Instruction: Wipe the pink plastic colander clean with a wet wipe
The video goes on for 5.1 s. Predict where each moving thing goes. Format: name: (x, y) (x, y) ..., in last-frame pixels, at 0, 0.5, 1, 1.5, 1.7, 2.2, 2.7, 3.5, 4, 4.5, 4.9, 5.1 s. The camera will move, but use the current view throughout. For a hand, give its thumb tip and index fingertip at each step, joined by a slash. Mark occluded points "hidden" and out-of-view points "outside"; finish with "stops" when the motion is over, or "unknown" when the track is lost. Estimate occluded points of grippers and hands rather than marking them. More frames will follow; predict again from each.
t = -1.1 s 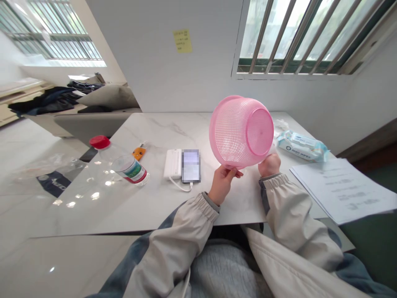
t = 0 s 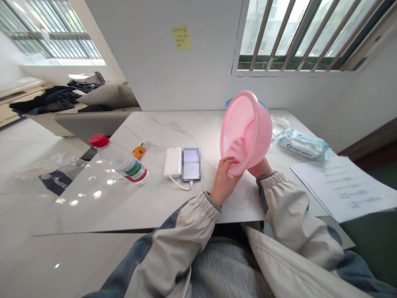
pink plastic colander: (246, 133) (226, 130) (226, 132) (225, 132) (222, 131) (225, 132) (230, 134) (245, 137) (229, 129) (228, 131) (236, 132) (240, 133)
white wet wipe: (239, 150) (243, 157) (248, 147) (250, 145) (254, 143) (249, 148) (249, 153) (261, 153) (252, 147) (250, 142) (245, 142) (249, 145)
left hand: (241, 171)/(239, 162) (231, 162)/(231, 158) (230, 161)/(230, 160) (226, 160)/(226, 159) (225, 160)/(226, 161) (228, 162)/(230, 162) (231, 164)/(233, 163) (235, 163)/(236, 164) (225, 160)/(227, 161) (224, 160)/(227, 161) (232, 162)/(233, 163) (233, 163)/(234, 164)
right hand: (248, 145)/(240, 139) (248, 145)/(236, 143) (255, 144)/(245, 141) (263, 142)/(251, 133) (269, 142)/(259, 132) (260, 143)/(251, 135) (261, 141)/(241, 139) (271, 140)/(253, 137) (263, 141)/(252, 134) (262, 141)/(251, 137) (260, 141)/(249, 137) (260, 141)/(253, 135)

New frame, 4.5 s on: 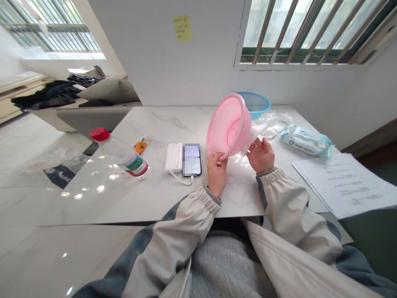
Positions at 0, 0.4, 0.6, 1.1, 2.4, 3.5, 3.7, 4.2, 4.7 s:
pink plastic colander: (230, 127) (237, 128) (242, 128) (230, 127) (227, 126) stops
white wet wipe: (251, 138) (247, 138) (250, 141) (261, 140) (249, 139) (249, 146) (249, 147) (251, 146) (259, 140)
left hand: (225, 156)/(227, 156) (232, 158)/(234, 159) (234, 159)/(235, 160) (224, 155)/(226, 157) (226, 158)/(229, 156) (222, 156)/(224, 156) stops
right hand: (263, 136)/(253, 133) (261, 137)/(251, 133) (262, 137)/(255, 131) (276, 136)/(272, 128) (254, 140)/(245, 132) (257, 137)/(252, 135) (252, 140)/(252, 137) (254, 146)/(251, 138) (276, 134)/(261, 129)

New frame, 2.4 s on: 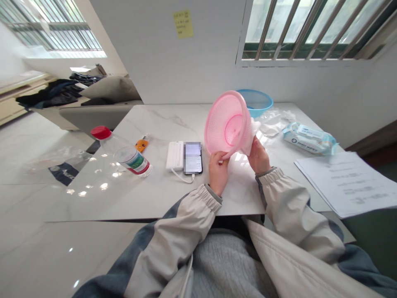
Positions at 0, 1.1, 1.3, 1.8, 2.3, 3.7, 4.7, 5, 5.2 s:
white wet wipe: (251, 137) (251, 144) (251, 145) (253, 144) (261, 138) (253, 143) (256, 143) stops
right hand: (256, 138)/(247, 130) (259, 135)/(254, 133) (254, 138)/(254, 135) (256, 145)/(253, 136) (278, 132)/(263, 127) (248, 141)/(247, 135) (256, 135)/(252, 128) (259, 136)/(255, 131) (261, 134)/(257, 128)

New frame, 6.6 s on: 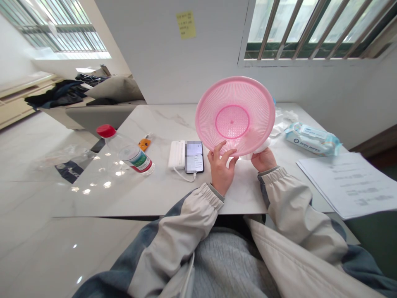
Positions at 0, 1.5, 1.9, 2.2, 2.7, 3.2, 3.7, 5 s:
pink plastic colander: (235, 117) (266, 107) (247, 115) (244, 120) (240, 126) (241, 125) (245, 125) (247, 134)
left hand: (236, 156)/(237, 151) (233, 155)/(227, 152) (238, 155)/(235, 159) (239, 157)/(237, 160) (241, 157)/(239, 162) (242, 157)/(239, 163) (223, 148)/(222, 151) (249, 166)/(243, 167)
right hand: (256, 138)/(255, 133) (255, 141)/(257, 134) (257, 140)/(259, 135) (257, 141)/(261, 139) (258, 141)/(263, 140) (258, 142)/(263, 140) (265, 142)/(271, 141) (264, 143)/(267, 139)

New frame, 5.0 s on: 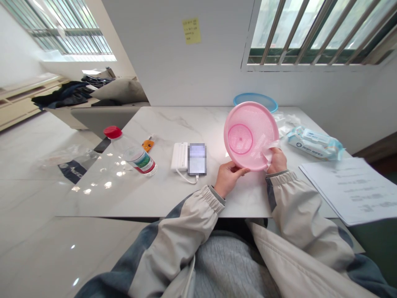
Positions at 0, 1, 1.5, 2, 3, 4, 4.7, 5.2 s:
left hand: (252, 169)/(246, 170) (246, 161)/(245, 167) (243, 159)/(239, 167) (254, 169)/(249, 173) (236, 154)/(232, 157) (250, 167)/(244, 168) (255, 169)/(249, 169) (257, 174)/(251, 173)

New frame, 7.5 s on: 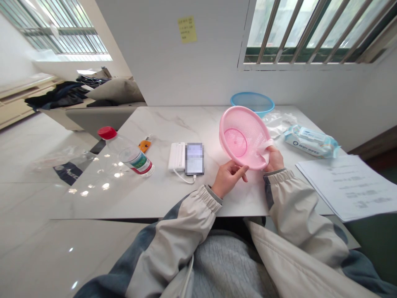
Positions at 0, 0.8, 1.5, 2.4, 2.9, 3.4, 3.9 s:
pink plastic colander: (244, 138) (244, 138) (240, 138) (242, 138) (242, 141) (241, 144) (236, 143)
left hand: (250, 167)/(245, 170) (255, 173)/(248, 168) (254, 173)/(249, 175) (239, 159)/(236, 169) (244, 163)/(244, 179) (257, 178)/(252, 187) (259, 180)/(251, 186)

